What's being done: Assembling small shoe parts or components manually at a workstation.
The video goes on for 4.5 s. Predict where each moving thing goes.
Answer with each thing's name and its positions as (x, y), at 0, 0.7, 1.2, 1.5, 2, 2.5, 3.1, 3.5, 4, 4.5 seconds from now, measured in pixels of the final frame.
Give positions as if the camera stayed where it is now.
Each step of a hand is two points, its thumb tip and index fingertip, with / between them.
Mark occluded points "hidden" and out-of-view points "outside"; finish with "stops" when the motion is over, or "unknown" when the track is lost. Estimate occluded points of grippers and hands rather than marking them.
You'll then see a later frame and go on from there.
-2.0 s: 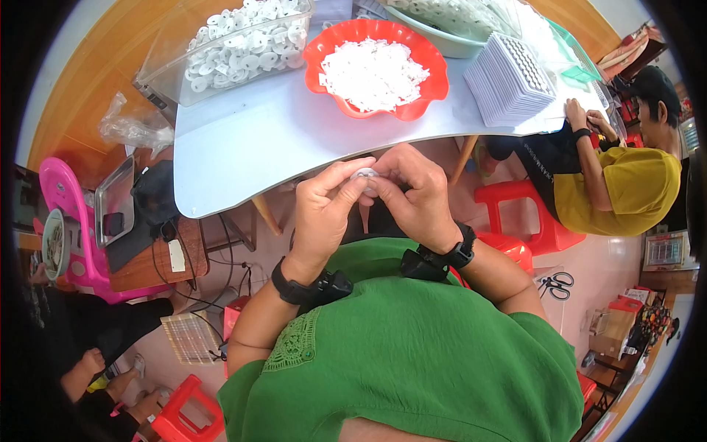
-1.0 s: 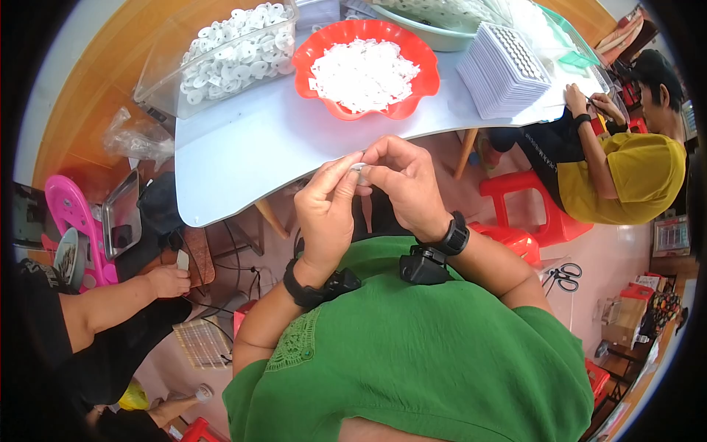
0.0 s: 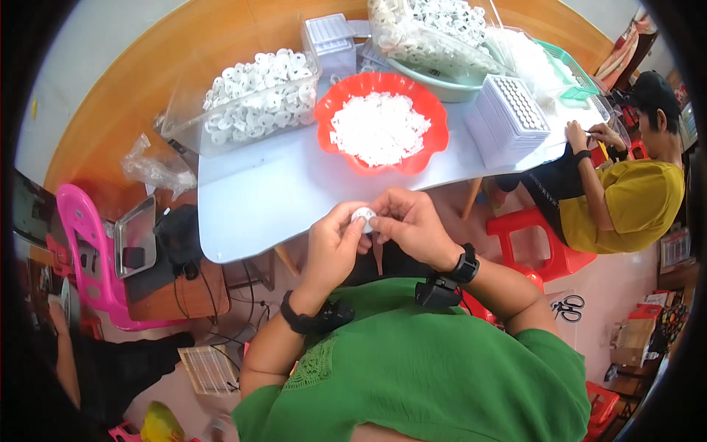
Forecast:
round white plastic housing: hidden hidden hidden hidden hidden (436, 175) (416, 218) (419, 217) (406, 222) (411, 216)
left hand: (360, 214)/(368, 204) (300, 146)/(321, 142) (302, 186)/(319, 183) (310, 191)/(327, 186) (317, 193)/(333, 189) (405, 184)/(402, 135) (421, 237)/(412, 206) (409, 226)/(407, 210) (399, 218)/(410, 211) (399, 207)/(413, 203)
right hand: (372, 217)/(372, 213) (452, 12)/(449, 12) (442, 30)/(443, 24) (440, 35)/(433, 24) outside (456, 163)/(433, 157) (437, 204)/(419, 218) (427, 218)/(423, 214) (529, 141)/(528, 135) (542, 124)/(537, 118)

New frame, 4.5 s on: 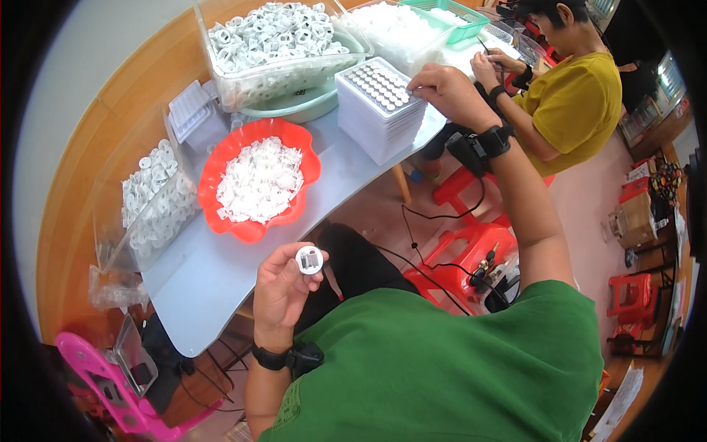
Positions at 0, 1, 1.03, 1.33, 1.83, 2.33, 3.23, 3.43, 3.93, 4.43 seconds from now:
round white plastic housing: (309, 260) (310, 275) (311, 275) (309, 276) (313, 271) (293, 271) (302, 264) (304, 268) (308, 280) (310, 280)
small silver button battery: (410, 91) (311, 275) (311, 275) (312, 275) (315, 271) (293, 273) (302, 266) (304, 271) hidden hidden
small silver button battery: hidden hidden hidden hidden hidden hidden (421, 87) (397, 128) (309, 276) (312, 282)
left hand: (292, 259)/(309, 246) (299, 280)/(307, 259) (299, 280)/(307, 260) (300, 282)/(307, 262) (300, 277)/(309, 258) (278, 273)/(289, 257) (285, 267)/(297, 250) (287, 272)/(299, 251) (297, 285)/(303, 268) (303, 283)/(309, 268)
right hand: (421, 91)/(414, 87) (323, 273)/(325, 269) (323, 273)/(326, 270) (326, 273)/(323, 269) (322, 264)/(324, 258) (403, 112)/(403, 108) (423, 88)/(425, 86) (418, 114)/(421, 107) (320, 274)/(320, 273) (324, 279)/(319, 275)

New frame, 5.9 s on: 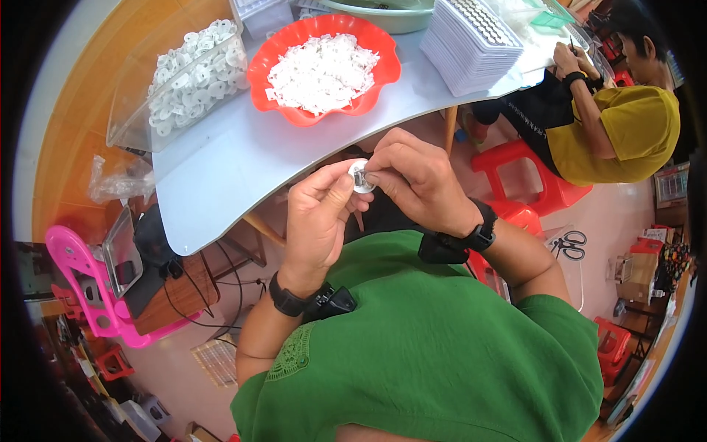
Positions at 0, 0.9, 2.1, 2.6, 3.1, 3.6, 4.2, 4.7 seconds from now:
round white plastic housing: (361, 176) (363, 178) (366, 174) (368, 182) (362, 177) (352, 172) (305, 162) (295, 158)
small silver button battery: (363, 177) (363, 178) (366, 175) (367, 183) (362, 180) (351, 174) (305, 164) (295, 159)
right hand: (377, 175)/(384, 170) (376, 188)/(378, 180) (383, 183)/(393, 173) (379, 192)/(387, 181) (372, 169)/(380, 160) (358, 172)/(366, 167) (353, 80)/(351, 75) (337, 78)/(338, 76)

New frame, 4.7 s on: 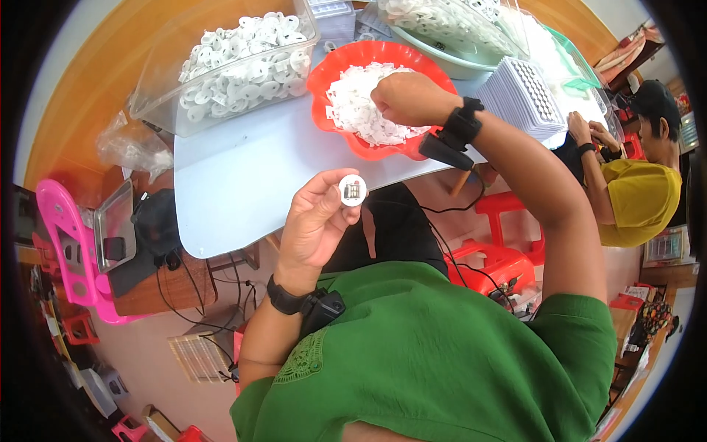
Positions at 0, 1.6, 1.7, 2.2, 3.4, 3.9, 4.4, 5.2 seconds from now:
round white plastic housing: (352, 190) (347, 182) (347, 180) (348, 184) (392, 214) (396, 215) (398, 218) (390, 217)
small white plastic cover: hidden hidden hidden (378, 111) (395, 218) (400, 220) (400, 218) (392, 215)
left hand: (332, 188)/(352, 176) (337, 182)/(345, 171) (336, 181)/(345, 171) (334, 183)/(347, 173) (375, 212)/(395, 198) (378, 212)/(396, 198) (384, 215)/(399, 199) (386, 219)/(395, 199)
right hand: (392, 111)/(393, 109) (385, 127)/(379, 120) (382, 130)/(375, 123) (388, 117)/(398, 111) (410, 218)/(409, 214) (413, 220)/(418, 214) (410, 218)/(414, 217) (401, 220)/(412, 219)

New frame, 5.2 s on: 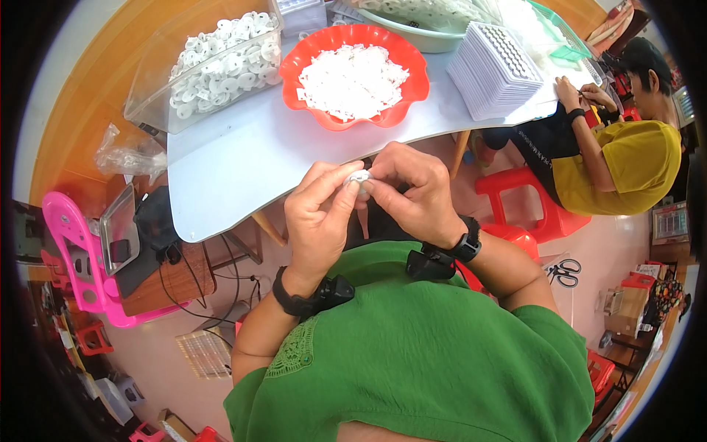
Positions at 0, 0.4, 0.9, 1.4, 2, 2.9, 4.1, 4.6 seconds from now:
round white plastic housing: (358, 181) (353, 181) (351, 178) (348, 179) (286, 117) hidden hidden hidden
round white plastic housing: hidden hidden hidden hidden hidden hidden (360, 116) (348, 178)
left hand: (354, 184)/(361, 164) (349, 183)/(354, 167) (347, 180)/(353, 164) (346, 176)/(354, 165) (280, 121)/(287, 104) (292, 153)/(295, 141) (310, 146)/(319, 116) (345, 181)/(344, 163)
right hand: (370, 184)/(380, 182) (364, 186)/(369, 186) (358, 175)/(359, 175) (360, 173)/(360, 175) (386, 165)/(388, 163) outside (383, 109)/(383, 97) (371, 168)/(363, 164)

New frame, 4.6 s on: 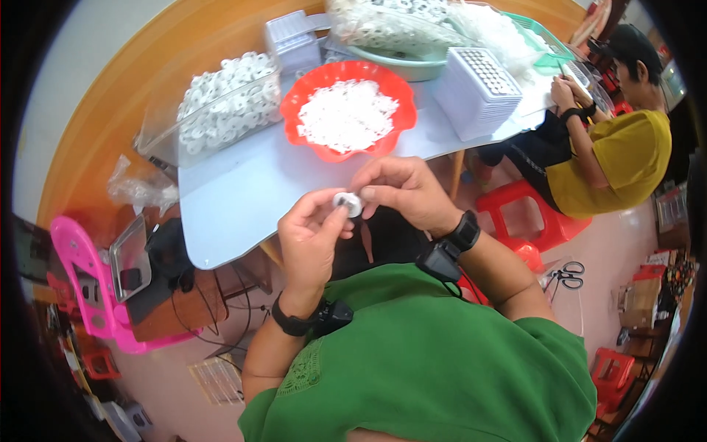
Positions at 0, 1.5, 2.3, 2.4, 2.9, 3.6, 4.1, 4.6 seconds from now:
round white plastic housing: (347, 204) (379, 187) (383, 203) (384, 204) (387, 208) (368, 203) (374, 202) (375, 217)
small silver button battery: hidden (503, 92) (388, 201) (387, 204) (389, 210) (367, 205) (373, 204) hidden
small silver button battery: hidden hidden hidden hidden hidden hidden (500, 99) (380, 213)
left hand: (344, 207)/(343, 191) (373, 193)/(380, 180) (387, 219)/(385, 190) (387, 220)/(386, 192) (387, 223)/(388, 195) (368, 213)/(368, 193) (371, 210)/(375, 189) (379, 231)/(375, 202)
right hand: (367, 194)/(359, 190) (505, 91)/(506, 91) (401, 204)/(407, 199) (400, 207)/(405, 203) (396, 211)/(404, 205) (506, 86)/(506, 84) (506, 107)/(508, 107) (397, 220)/(397, 210)

